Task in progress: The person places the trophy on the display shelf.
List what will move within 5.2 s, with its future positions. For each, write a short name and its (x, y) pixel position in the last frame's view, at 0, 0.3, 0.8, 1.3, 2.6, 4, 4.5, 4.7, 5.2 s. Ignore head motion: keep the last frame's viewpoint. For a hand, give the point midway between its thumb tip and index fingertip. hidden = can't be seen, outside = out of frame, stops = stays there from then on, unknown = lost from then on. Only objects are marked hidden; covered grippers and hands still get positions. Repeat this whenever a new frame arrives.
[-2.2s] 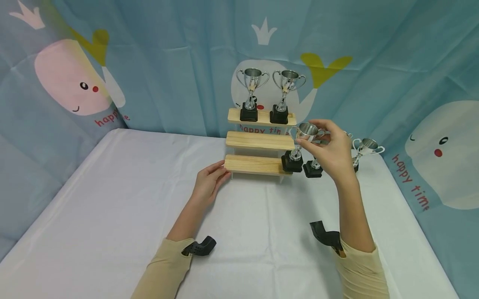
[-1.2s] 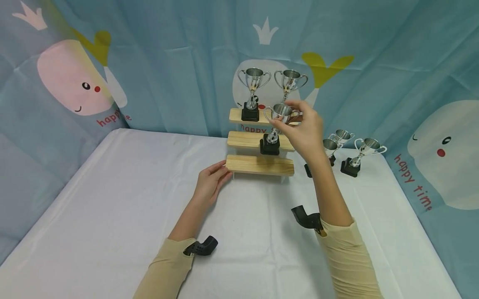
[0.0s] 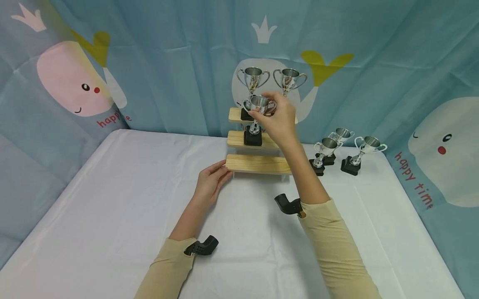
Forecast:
right hand: (251, 102) (248, 101) (247, 102) (258, 105) (307, 125) (326, 140) stops

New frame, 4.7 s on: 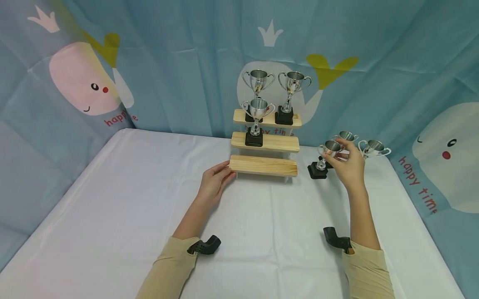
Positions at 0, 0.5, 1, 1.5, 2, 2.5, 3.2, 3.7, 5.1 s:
small silver trophy with black base: (324, 159) (324, 160) (324, 159) (324, 157) (324, 154) (323, 149) (322, 136) (315, 129) (293, 124)
right hand: (328, 146) (328, 145) (329, 144) (329, 142) (327, 140) (326, 133) (324, 119) (317, 110) (293, 105)

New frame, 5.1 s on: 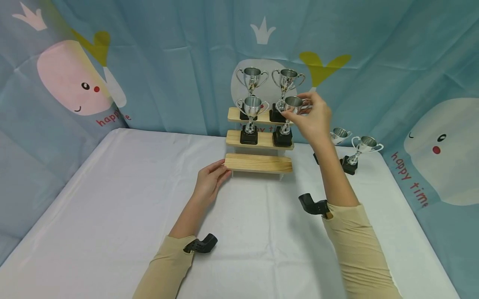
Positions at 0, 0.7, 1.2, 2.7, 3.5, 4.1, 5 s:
right hand: (287, 103) (280, 104) (285, 105) (342, 106) (364, 117) (367, 130) (364, 140)

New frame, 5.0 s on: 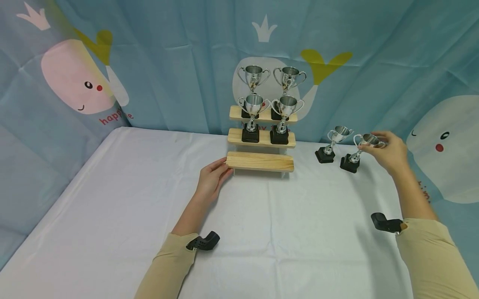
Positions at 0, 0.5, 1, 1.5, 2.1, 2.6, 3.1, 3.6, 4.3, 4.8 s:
small silver trophy with black base: (358, 153) (360, 153) (360, 153) (358, 152) (346, 149) (332, 146) (320, 145) (309, 144) (293, 144) (280, 144)
right hand: (366, 138) (369, 137) (369, 137) (364, 136) (352, 132) (337, 130) (324, 130) (310, 129) (291, 129) (278, 129)

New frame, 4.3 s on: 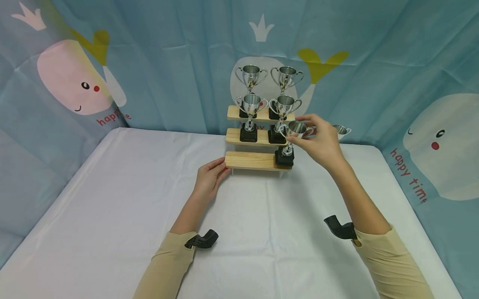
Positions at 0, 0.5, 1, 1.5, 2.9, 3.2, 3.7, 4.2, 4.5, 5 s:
small silver trophy with black base: (290, 144) (278, 144) (268, 144) (258, 145) (248, 144) stops
right hand: (289, 128) (275, 128) (264, 129) (254, 131) (240, 128) (243, 128) (251, 129) (270, 128) (283, 127) (305, 125)

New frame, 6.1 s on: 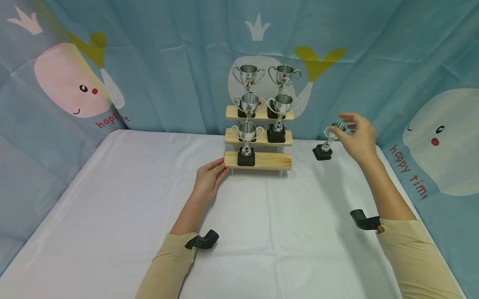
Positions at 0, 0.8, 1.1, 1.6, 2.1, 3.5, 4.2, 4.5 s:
small silver trophy with black base: (329, 142) (329, 142) (329, 142) (330, 142) (330, 143) (326, 143) (313, 145) (305, 145)
right hand: (333, 120) (338, 123) (335, 123) (334, 127) (334, 128) (329, 126) (315, 129) (306, 129)

